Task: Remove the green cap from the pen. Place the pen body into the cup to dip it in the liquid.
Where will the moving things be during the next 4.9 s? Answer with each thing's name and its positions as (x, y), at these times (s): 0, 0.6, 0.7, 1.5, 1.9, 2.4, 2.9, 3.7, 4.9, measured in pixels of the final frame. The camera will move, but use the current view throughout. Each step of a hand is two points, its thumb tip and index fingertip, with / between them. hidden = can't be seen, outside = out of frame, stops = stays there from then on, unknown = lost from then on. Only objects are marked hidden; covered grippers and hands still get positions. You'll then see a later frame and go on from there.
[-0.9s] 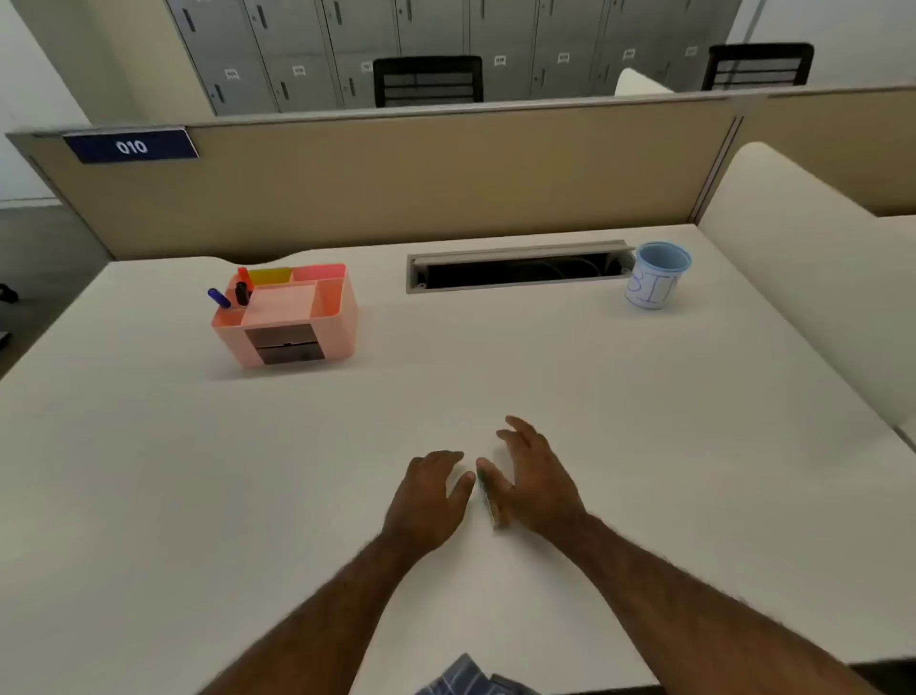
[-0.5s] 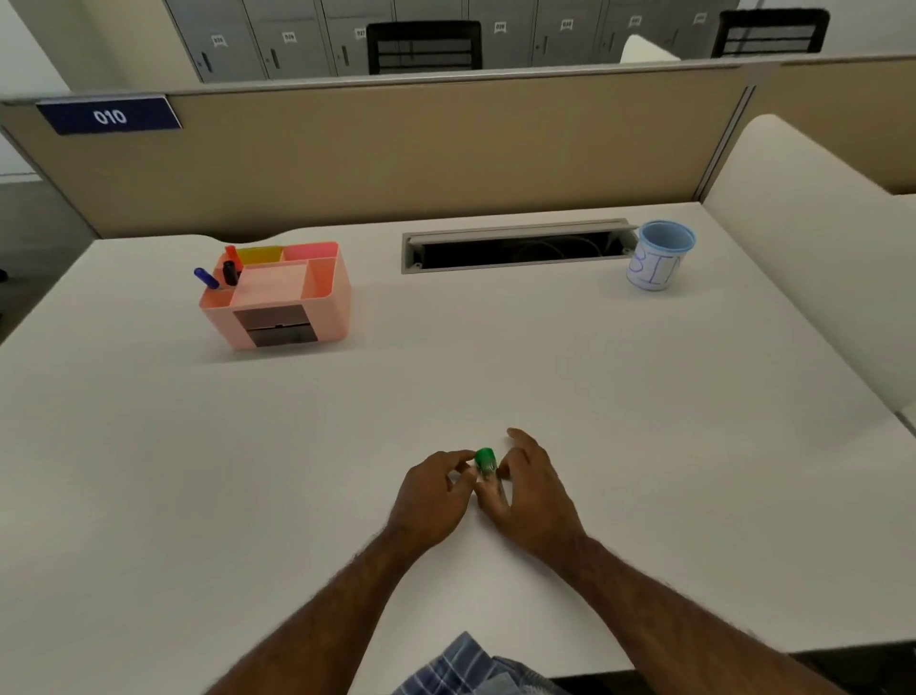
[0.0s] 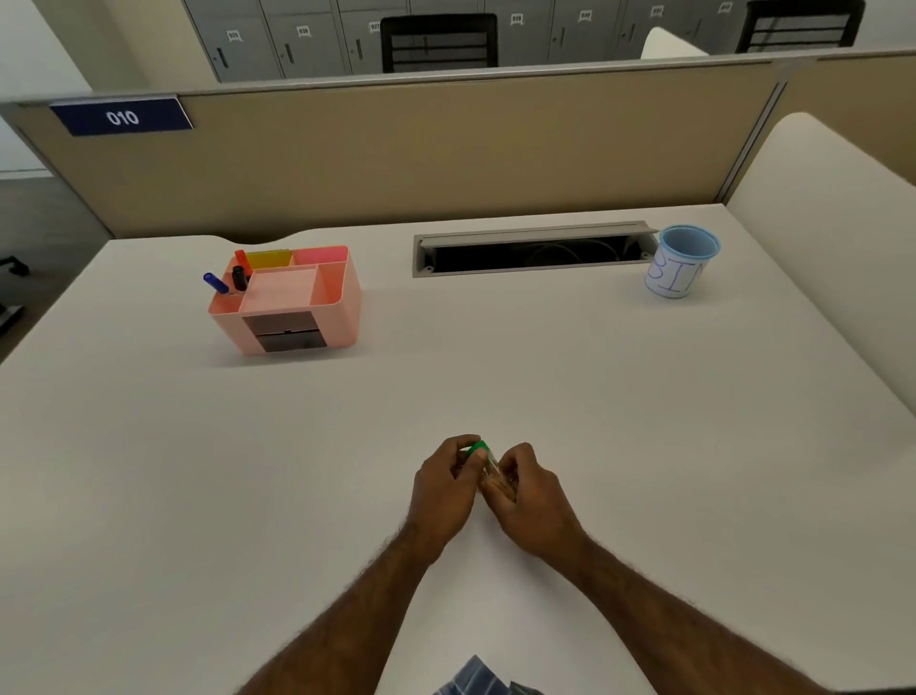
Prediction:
green cap: (478, 449) (462, 409) (462, 406) (458, 389) (464, 392) (467, 358) (472, 357) (470, 358) (473, 330)
clear tube-shaped pen body: (495, 471) (481, 427) (481, 426) (522, 395) (637, 259) (699, 223) (710, 234) (708, 235) (511, 335)
left hand: (477, 453)/(482, 440) (475, 410)/(473, 396) (471, 407)/(470, 394) (474, 385)/(469, 373) (476, 396)/(476, 384) (478, 359)/(476, 350) (479, 361)/(480, 352) (479, 360)/(478, 352) (472, 326)/(470, 319)
right hand: (479, 477)/(501, 474) (471, 425)/(471, 455) (469, 423)/(469, 455) (518, 399)/(507, 390) (634, 269)/(627, 268) (700, 222)/(690, 237) (703, 235)/(734, 205) (715, 246)/(715, 240) (517, 345)/(512, 347)

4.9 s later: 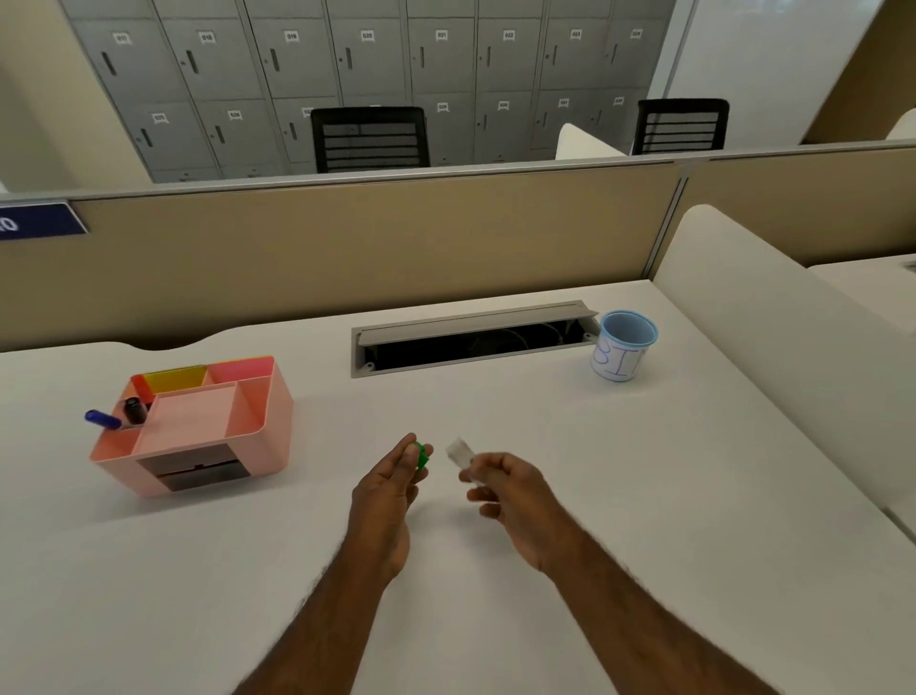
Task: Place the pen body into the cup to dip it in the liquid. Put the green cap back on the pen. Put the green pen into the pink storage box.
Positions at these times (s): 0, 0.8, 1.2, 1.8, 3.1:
green cap: (421, 456) (424, 480) (418, 480) (355, 447) (210, 408)
clear tube-shaped pen body: (464, 457) (440, 498) (431, 501) (361, 483) (179, 412)
left hand: (419, 454)/(417, 439) (418, 481)/(422, 459) (410, 488)/(419, 465) (328, 435)/(322, 420) (186, 472)/(136, 450)
right hand: (471, 468)/(466, 469) (440, 503)/(442, 495) (428, 505)/(430, 501) (349, 476)/(359, 462) (195, 418)/(206, 393)

